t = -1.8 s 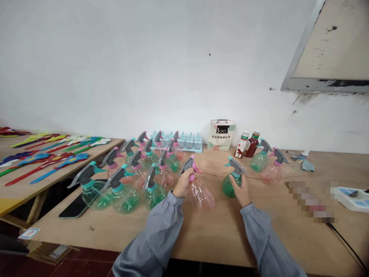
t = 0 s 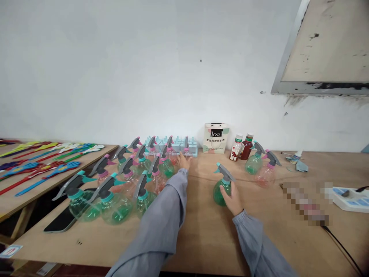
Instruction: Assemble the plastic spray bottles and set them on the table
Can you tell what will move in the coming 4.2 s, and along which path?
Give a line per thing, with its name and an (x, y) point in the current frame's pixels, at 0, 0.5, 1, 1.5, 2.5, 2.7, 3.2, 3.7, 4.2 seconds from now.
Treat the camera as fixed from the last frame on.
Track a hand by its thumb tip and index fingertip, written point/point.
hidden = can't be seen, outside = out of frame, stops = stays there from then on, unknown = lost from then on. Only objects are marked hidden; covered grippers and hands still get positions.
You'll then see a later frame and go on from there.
green spray bottle: (223, 190) (210, 191) (195, 198) (192, 201) (190, 205) (192, 203) (193, 204) (190, 195) (188, 193)
pink spray bottle: (266, 173) (266, 173) (266, 173) (238, 183) (226, 186) stops
left hand: (191, 156)/(181, 151) (221, 191)/(211, 171) (198, 176)/(198, 174) (194, 175)/(200, 170) (190, 178)/(194, 176) (190, 177)/(191, 176) (193, 178)/(195, 175) (195, 177)/(197, 172) (198, 182)/(184, 165)
right hand: (221, 185)/(223, 179) (207, 196)/(210, 183) (269, 162)/(286, 161) (234, 178)/(238, 174) (223, 182)/(226, 178) stops

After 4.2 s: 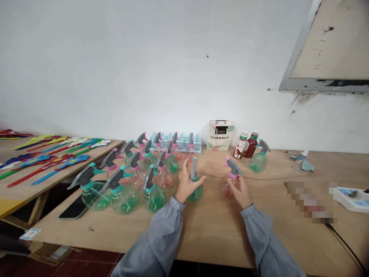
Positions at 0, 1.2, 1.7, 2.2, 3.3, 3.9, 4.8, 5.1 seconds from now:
green spray bottle: (194, 187) (189, 160) stops
pink spray bottle: (231, 183) (216, 188) (201, 197) (197, 192) (198, 193) (197, 196) (185, 179) (185, 178)
green spray bottle: (259, 160) (259, 160) (259, 160) (241, 169) (228, 183) stops
left hand: (203, 178)/(189, 161) (225, 186)/(211, 165) (206, 179)/(207, 173) (204, 170)/(204, 173) (197, 166)/(200, 171) (196, 165)/(197, 176) (194, 165)/(191, 163) (192, 170)/(189, 166)
right hand: (228, 180)/(231, 176) (213, 193)/(212, 182) (256, 156)/(269, 155) (237, 167)/(245, 161) (223, 183)/(232, 174) stops

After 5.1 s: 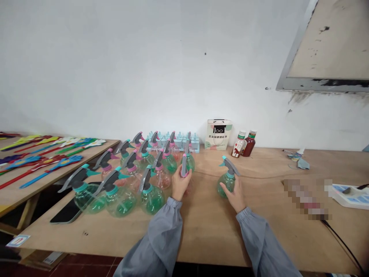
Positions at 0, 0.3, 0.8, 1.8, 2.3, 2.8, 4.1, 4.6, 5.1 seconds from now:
green spray bottle: (227, 182) (226, 181) (223, 181) (217, 179) (215, 179) (213, 177) (244, 176) (248, 166) (252, 156)
left hand: (190, 169)/(187, 166) (191, 170)/(188, 173) (193, 181)/(184, 172) (192, 181)/(185, 172) (190, 182)/(185, 173) (191, 182)/(185, 173) (192, 182)/(186, 173) (192, 182)/(186, 173) (195, 183)/(187, 174)

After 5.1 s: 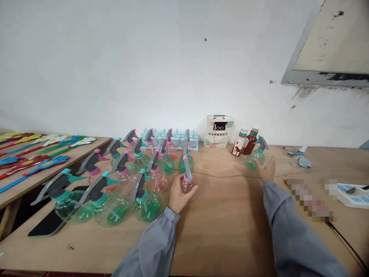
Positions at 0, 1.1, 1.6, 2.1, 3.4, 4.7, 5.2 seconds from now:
green spray bottle: (186, 160) (185, 161) (189, 178) (190, 178) stops
pink spray bottle: (187, 182) (219, 196) (218, 188) (224, 192) (220, 190) hidden (272, 171)
left hand: (194, 187)/(186, 177) (194, 165)/(179, 157) (197, 186)/(183, 174) (196, 187)/(183, 175) stops

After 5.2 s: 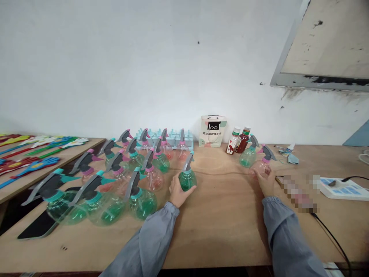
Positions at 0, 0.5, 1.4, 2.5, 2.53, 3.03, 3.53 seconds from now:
pink spray bottle: (182, 148) (182, 148) (184, 147) (180, 186) stops
green spray bottle: (187, 177) (190, 179) (223, 189) (214, 186) (214, 185) (213, 188) (212, 187)
left hand: (193, 185)/(182, 173) (197, 188)/(185, 174) (192, 147)/(178, 139) (187, 189)/(177, 176) (187, 189)/(177, 176) (186, 188)/(174, 176) (187, 188)/(174, 176)

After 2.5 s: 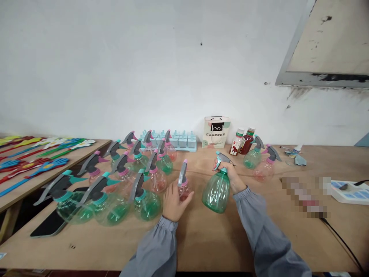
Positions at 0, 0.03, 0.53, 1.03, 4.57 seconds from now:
pink spray bottle: (183, 188) (183, 188) (183, 187) (182, 187) (207, 198)
green spray bottle: (217, 189) (217, 188) (217, 190) (215, 190) (281, 185)
left hand: (190, 191)/(180, 178) (190, 191)/(180, 178) (189, 190)/(177, 178) (190, 190)/(177, 177) (191, 210)/(181, 194)
right hand: (218, 167)/(216, 163) (218, 167)/(215, 163) (216, 170)/(211, 165) (217, 169)/(213, 164) (202, 182)/(205, 167)

